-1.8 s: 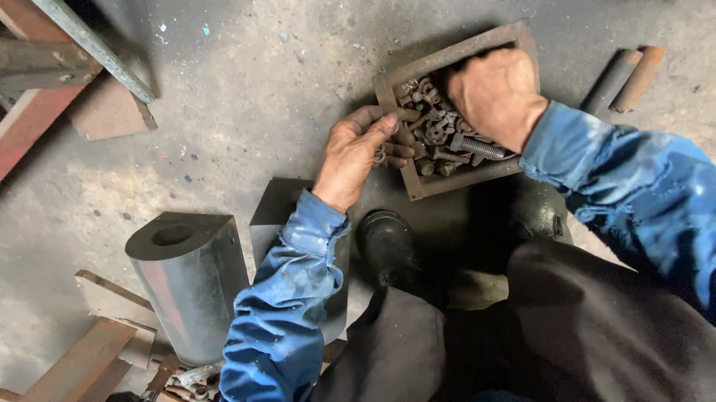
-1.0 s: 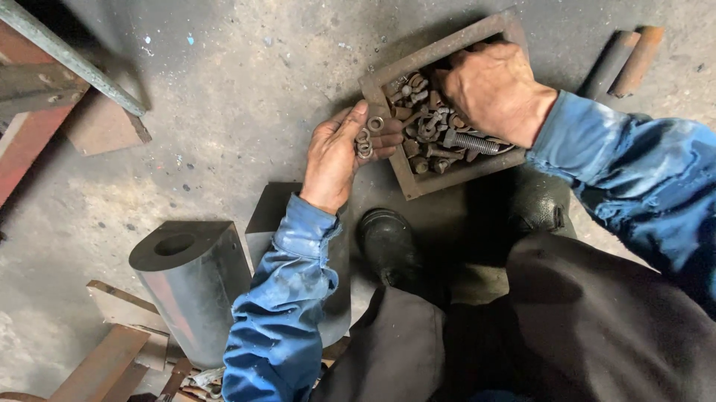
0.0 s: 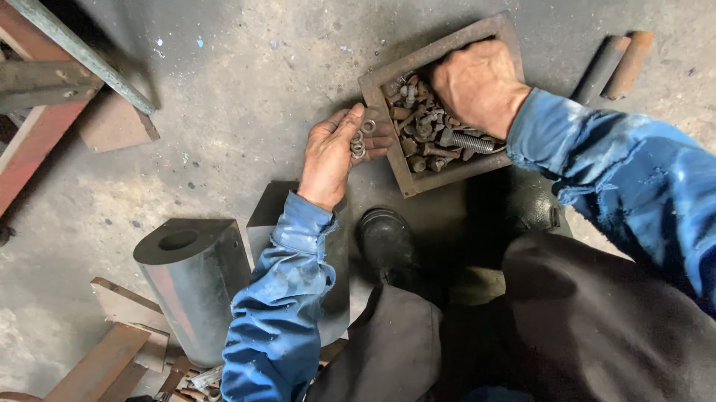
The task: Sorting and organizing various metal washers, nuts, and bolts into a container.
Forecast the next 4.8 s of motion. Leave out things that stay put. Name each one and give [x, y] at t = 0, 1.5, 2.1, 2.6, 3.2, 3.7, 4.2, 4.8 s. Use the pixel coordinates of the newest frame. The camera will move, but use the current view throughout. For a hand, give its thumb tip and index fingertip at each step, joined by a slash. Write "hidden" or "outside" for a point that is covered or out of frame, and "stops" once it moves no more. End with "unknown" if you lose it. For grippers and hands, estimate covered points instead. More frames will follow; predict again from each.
bunch of small metal washers: [360, 141] hidden [345, 118] [340, 116] [379, 133] [392, 140] [393, 136] [399, 129]
grey metal ring washer: hidden hidden hidden hidden [393, 118] [413, 123] [433, 109] hidden
left hand: [356, 107]/[375, 116] [416, 148]/[423, 152] [340, 82]/[359, 90] [293, 76]/[353, 84] [339, 84]/[388, 87] [352, 89]/[395, 88] [353, 85]/[411, 99] [391, 115]/[416, 91]
right hand: [463, 88]/[472, 85] [435, 168]/[445, 163] [517, 158]/[535, 152] [475, 98]/[489, 105] [424, 131]/[419, 121] [424, 126]/[432, 120] [436, 113]/[430, 95] [432, 140]/[426, 126]

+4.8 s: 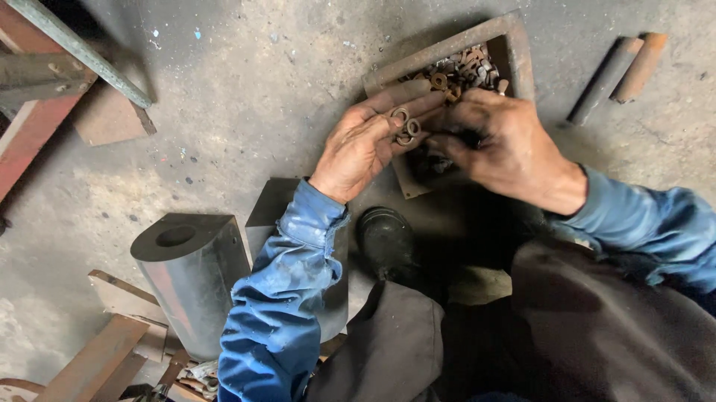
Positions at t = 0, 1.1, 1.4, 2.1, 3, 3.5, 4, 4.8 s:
bunch of small metal washers: [405, 126] [413, 144] [410, 135] [411, 138] hidden hidden hidden hidden
grey metal ring washer: hidden hidden [448, 117] [429, 128] hidden hidden hidden hidden
left hand: [397, 113]/[423, 87] [401, 119]/[429, 101] [386, 106]/[424, 105] [387, 106]/[428, 102] [385, 75]/[362, 76] [371, 111]/[362, 117] [374, 118]/[351, 112] [385, 125]/[369, 115]
right hand: [439, 140]/[433, 124] [435, 147]/[429, 126] [455, 119]/[449, 109] [445, 127]/[439, 121] [534, 166]/[535, 169] [546, 102]/[552, 109] [455, 198]/[456, 159] [436, 156]/[445, 82]

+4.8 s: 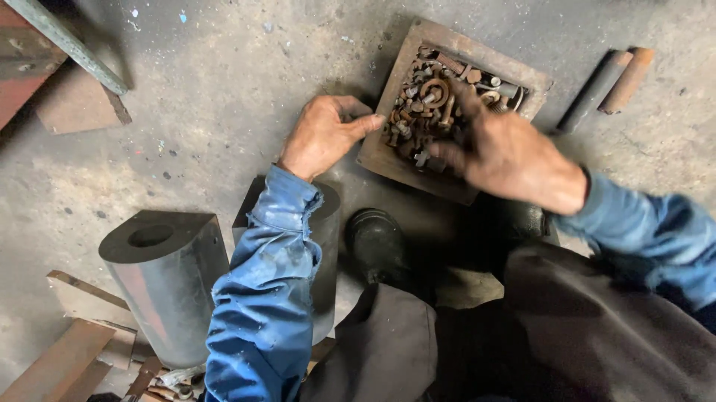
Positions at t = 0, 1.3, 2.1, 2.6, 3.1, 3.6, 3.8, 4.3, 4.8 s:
square metal tray of rusty fasteners: [454, 111] [450, 115] [450, 119] [449, 119] [418, 131] [442, 98] [442, 92] [433, 93] [433, 89]
left hand: [379, 120]/[361, 110] [379, 142]/[360, 120] [380, 145]/[363, 127] [382, 150]/[361, 128] [354, 147]/[343, 136] [390, 165]/[383, 159] [385, 155]/[377, 145] [366, 113]/[359, 114] [365, 114]/[361, 111]
right hand: [431, 154]/[441, 79] [400, 176]/[405, 133] [506, 139]/[509, 152] [508, 129]/[512, 134] [488, 164]/[495, 160] [511, 83]/[523, 88] [520, 72]/[526, 67] [473, 119]/[482, 125] [482, 108]/[484, 94]

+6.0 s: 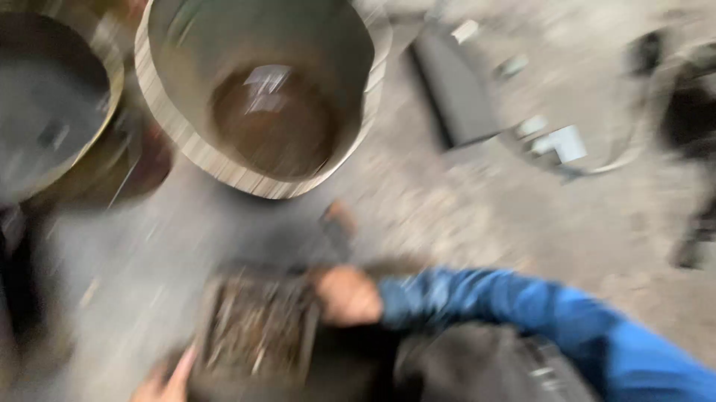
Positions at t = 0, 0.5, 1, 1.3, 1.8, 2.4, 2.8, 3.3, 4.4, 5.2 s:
square metal tray of rusty fasteners: [257, 333] [300, 217] [312, 218] [309, 227] [307, 220] [308, 220] [306, 221] [299, 222] stops
right hand: [327, 301]/[318, 279] [358, 198]/[364, 193] [363, 196]/[374, 190] [370, 207]/[388, 209] [359, 199]/[366, 192] [362, 203]/[366, 194] [359, 206]/[361, 190] [320, 210]/[315, 203] [366, 241]/[356, 231] [336, 262]/[321, 245]

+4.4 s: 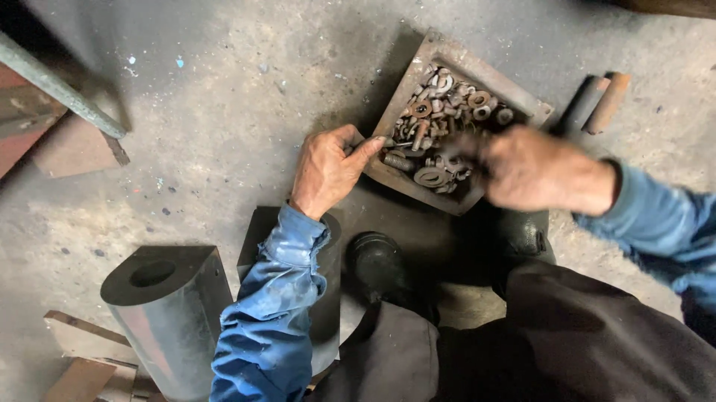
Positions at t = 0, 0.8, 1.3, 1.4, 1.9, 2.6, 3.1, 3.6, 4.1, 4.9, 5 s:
square metal tray of rusty fasteners: [453, 123] [453, 122] [450, 126] [450, 123] [450, 121] [452, 124] [448, 124] [451, 125] [467, 100] [476, 108] [474, 107]
left hand: [381, 141]/[357, 154] [378, 140]/[356, 155] [377, 142]/[356, 155] [377, 141]/[356, 153] [376, 139]/[350, 136] [376, 138]/[351, 145] [374, 141]/[354, 154] [373, 143]/[346, 160] [419, 180]/[405, 179] [405, 148]/[398, 151] [407, 155]/[396, 159]
right hand: [479, 177]/[470, 162] [479, 184]/[462, 158] [468, 140]/[452, 94] [477, 135]/[468, 96] [493, 154]/[491, 133] [479, 205]/[475, 195] [494, 136]/[487, 99] [476, 196]/[471, 191] [545, 131]/[562, 140] [550, 104]/[569, 95] [521, 117]/[538, 106]

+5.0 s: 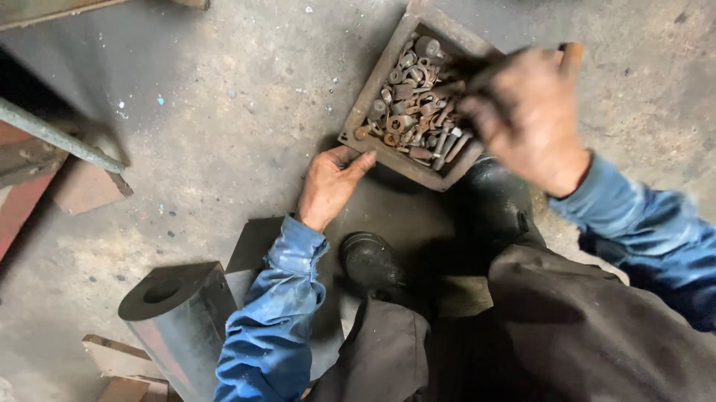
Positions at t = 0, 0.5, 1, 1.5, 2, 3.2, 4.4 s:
rusty flat washer: hidden hidden [407, 151] [403, 153] [390, 167] [395, 168] [374, 146]
left hand: [371, 153]/[366, 158] [356, 152]/[354, 169] [393, 152]/[394, 147] [385, 151]/[393, 151] [336, 125]/[393, 127] [388, 169]/[390, 169] [364, 149]/[368, 148]
right hand: [468, 100]/[482, 87] [423, 131]/[406, 130] [417, 151]/[418, 158] [413, 157]/[408, 156] [403, 171]/[403, 173] [430, 171]/[428, 170] [439, 149]/[448, 143]

